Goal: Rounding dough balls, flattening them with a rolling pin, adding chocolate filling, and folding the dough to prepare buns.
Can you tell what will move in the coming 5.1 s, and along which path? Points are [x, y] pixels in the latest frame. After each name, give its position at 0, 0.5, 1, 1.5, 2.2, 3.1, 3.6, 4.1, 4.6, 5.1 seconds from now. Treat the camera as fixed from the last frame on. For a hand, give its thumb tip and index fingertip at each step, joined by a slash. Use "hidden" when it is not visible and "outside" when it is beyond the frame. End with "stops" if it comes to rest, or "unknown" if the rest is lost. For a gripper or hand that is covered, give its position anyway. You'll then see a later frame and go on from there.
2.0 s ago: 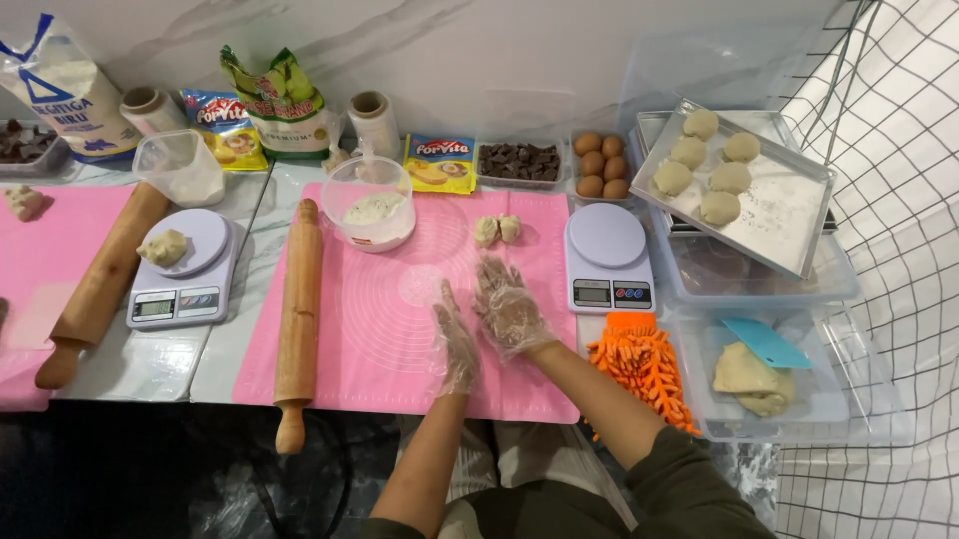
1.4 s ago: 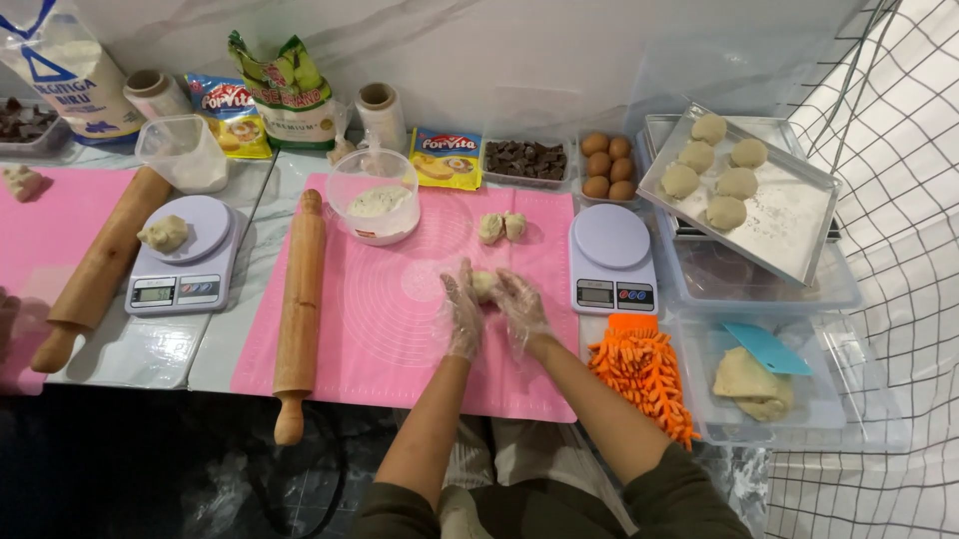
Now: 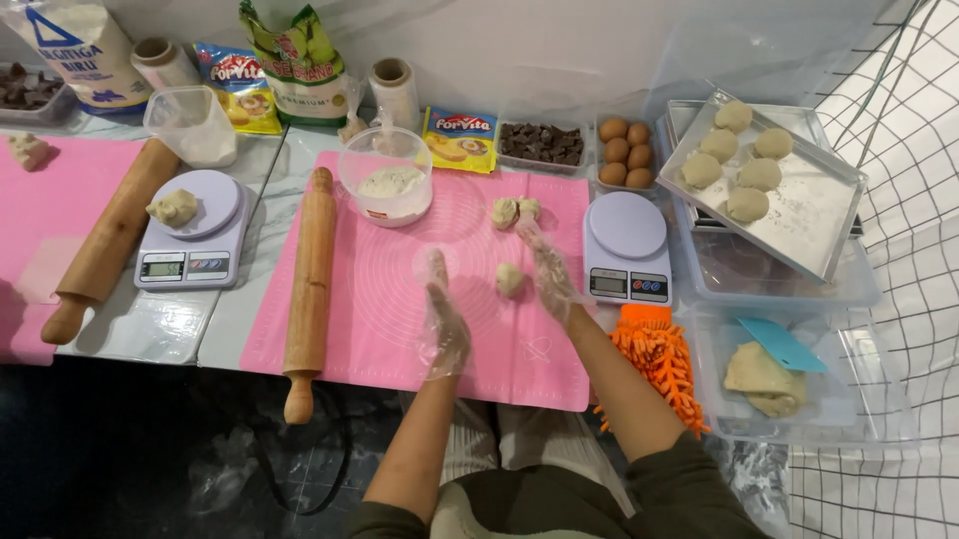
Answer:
smooth round dough ball: [509, 279] [503, 277] [503, 278] [505, 309] [525, 281] [516, 266] [497, 267] [493, 287] [497, 269] [494, 277]
left hand: [428, 276]/[429, 258] [510, 305]/[506, 275] [511, 313]/[493, 278] [465, 318]/[445, 281] [470, 311]/[454, 278] [486, 268]/[467, 255] [439, 262]/[436, 258] [432, 283]/[432, 266] [452, 291]/[449, 286] [436, 257]/[435, 254]
right hand: [526, 253]/[513, 231] [544, 258]/[512, 240] [513, 260]/[506, 243] [493, 314]/[494, 284] [529, 283]/[531, 273] [542, 249]/[532, 238] [486, 282]/[494, 263] [489, 295]/[496, 276] [498, 273]/[498, 255] [498, 294]/[500, 265]

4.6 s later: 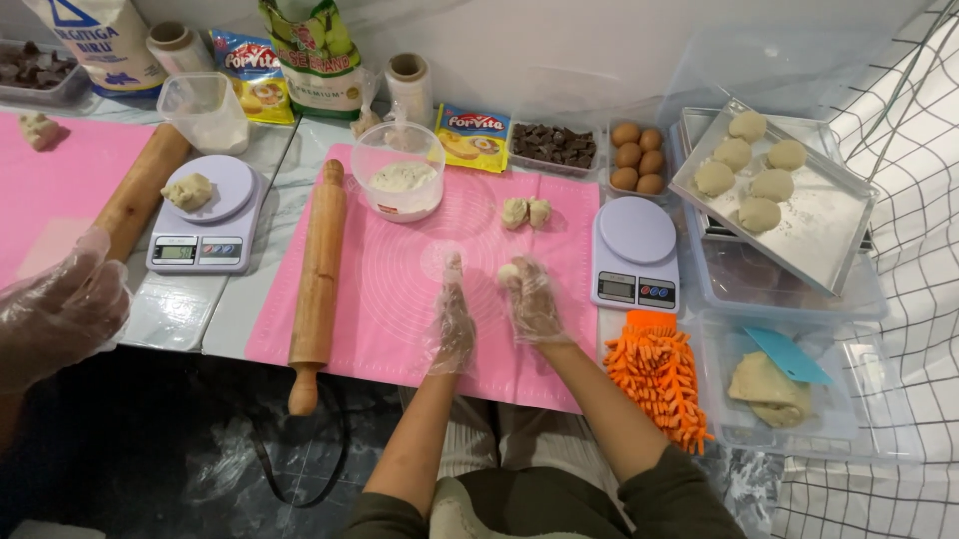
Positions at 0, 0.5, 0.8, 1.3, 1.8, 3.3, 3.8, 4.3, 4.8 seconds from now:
smooth round dough ball: [509, 274] [506, 282] [505, 258] [512, 260] [504, 266] hidden [489, 280] [498, 275] [486, 279]
left hand: [463, 294]/[460, 288] [452, 260]/[449, 256] [442, 310]/[449, 264] [478, 276]/[484, 247] [442, 294]/[452, 254] [424, 277]/[430, 243] [457, 281]/[467, 256] [432, 264]/[438, 238] [460, 293]/[458, 262]
right hand: [510, 278]/[511, 260] [510, 299]/[513, 270] [531, 250]/[532, 245] [522, 229]/[520, 235] [529, 239]/[546, 214] [454, 288]/[452, 264] [516, 252]/[505, 237] [518, 261]/[509, 241] [512, 253]/[481, 249]

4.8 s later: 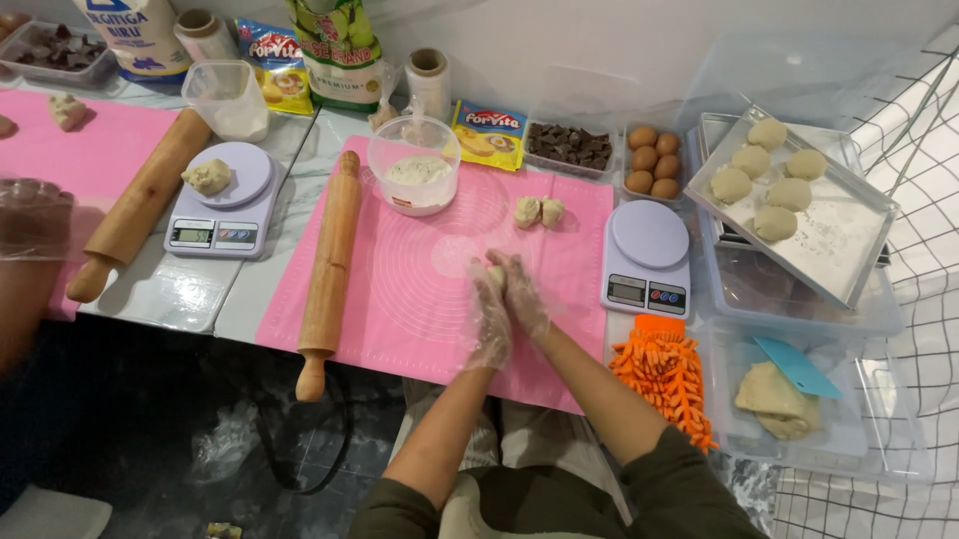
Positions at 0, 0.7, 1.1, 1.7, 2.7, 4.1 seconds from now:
smooth round dough ball: [498, 277] [498, 281] [498, 283] [502, 277] [713, 237] [829, 250]
left hand: [472, 289]/[471, 259] [425, 297]/[430, 259] [482, 281]/[489, 252] [494, 271]/[489, 255] [517, 289]/[525, 272] [483, 275]/[495, 275]
right hand: [525, 252]/[494, 246] [484, 286]/[484, 255] [500, 270]/[504, 240] [517, 269]/[519, 243] [682, 259]/[705, 219] [846, 242]/[843, 223]

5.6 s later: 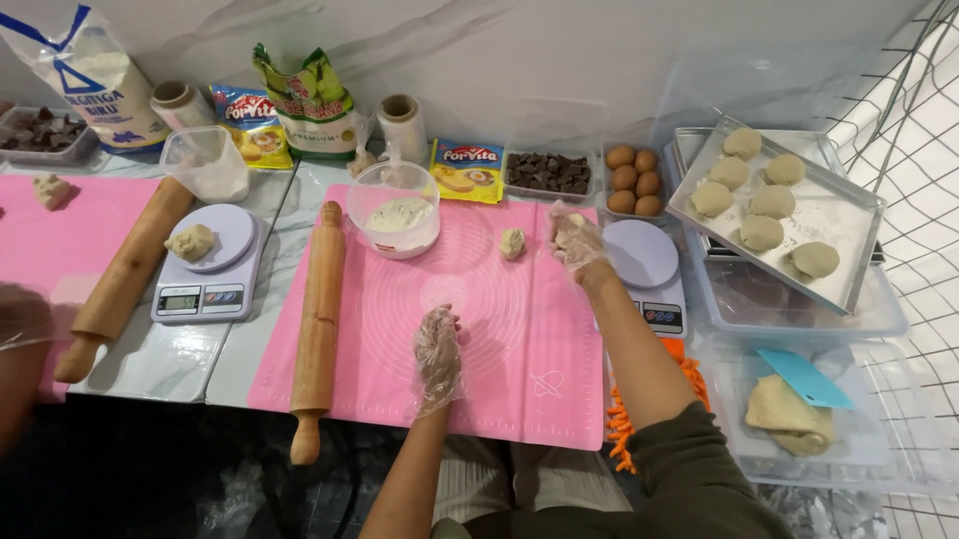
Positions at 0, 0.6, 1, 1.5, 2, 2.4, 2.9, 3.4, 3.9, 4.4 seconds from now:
small lumpy dough piece: [572, 225] [496, 267] [442, 297] [442, 297] [442, 297] [442, 297] [442, 297] [445, 292] [490, 277] [450, 291]
left hand: [447, 321]/[450, 309] [375, 262]/[378, 261] [364, 286]/[355, 273] [358, 278]/[353, 269] [360, 282]/[369, 283] [368, 283]/[363, 276] [358, 286]/[358, 285] [360, 277]/[366, 283] [407, 282]/[415, 277] [437, 274]/[460, 271]
right hand: [566, 216]/[566, 225] [505, 267]/[502, 269] [452, 206]/[452, 203] [386, 225]/[381, 221] [403, 205]/[392, 193] [485, 181]/[480, 168] [443, 234]/[435, 223] [442, 302]/[443, 302] [485, 248]/[485, 256] [437, 319]/[438, 297]

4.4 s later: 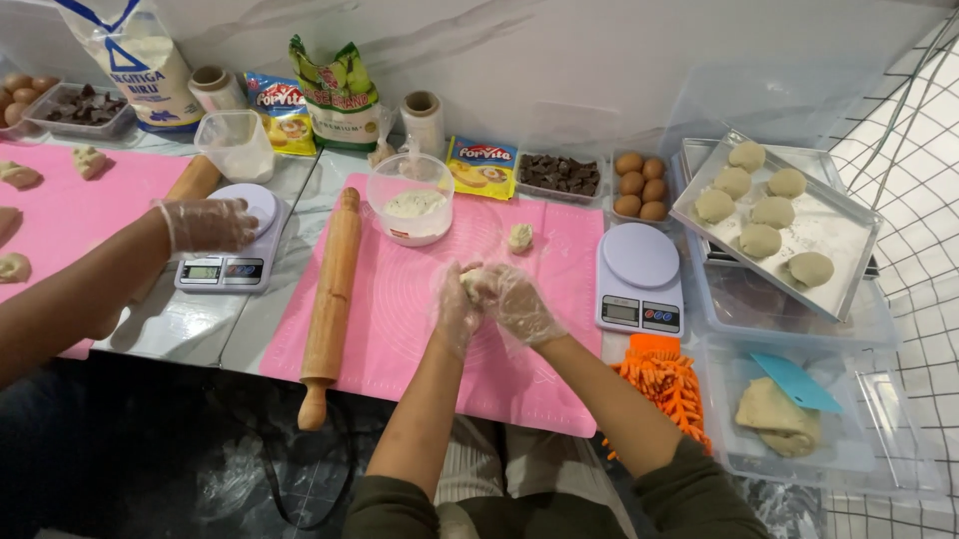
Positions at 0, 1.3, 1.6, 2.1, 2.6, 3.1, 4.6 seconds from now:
small lumpy dough piece: [474, 281] hidden [487, 294] [498, 294] [509, 294] [494, 302] [484, 305]
left hand: [460, 266]/[482, 265] [438, 274]/[492, 282] [480, 272]/[499, 277] [459, 271]/[513, 267] [461, 282]/[497, 292] [489, 275]/[495, 288] [493, 297]/[488, 279]
right hand: [462, 305]/[464, 285] [502, 247]/[506, 266] [493, 266]/[489, 248] [485, 280]/[492, 265] [504, 276]/[500, 279] [510, 269]/[502, 252] [515, 280]/[502, 270]

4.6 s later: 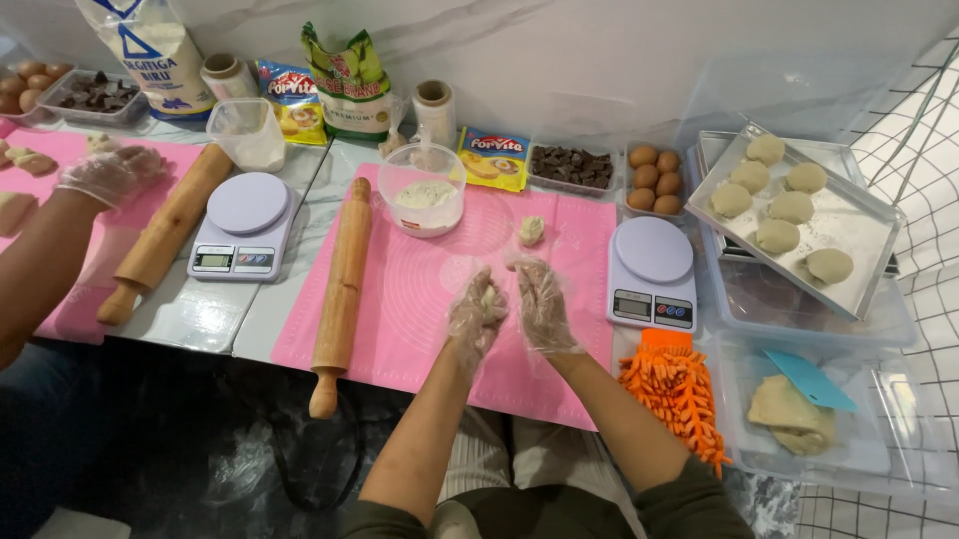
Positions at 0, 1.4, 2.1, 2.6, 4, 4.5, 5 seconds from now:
wooden rolling pin: [343, 286] [343, 286] [340, 281] [351, 288] [469, 316] [473, 290] [474, 298]
left hand: [498, 291]/[493, 273] [459, 276]/[503, 285] [350, 318]/[312, 319] [369, 361]/[331, 362] [389, 340]/[380, 308] [402, 273]/[387, 265] [410, 283]/[398, 290]
right hand: [520, 275]/[508, 264] [494, 307]/[490, 287] [515, 289]/[501, 273] [540, 273]/[536, 263] [557, 297]/[568, 287] [543, 271]/[556, 280] [557, 291]/[566, 279]

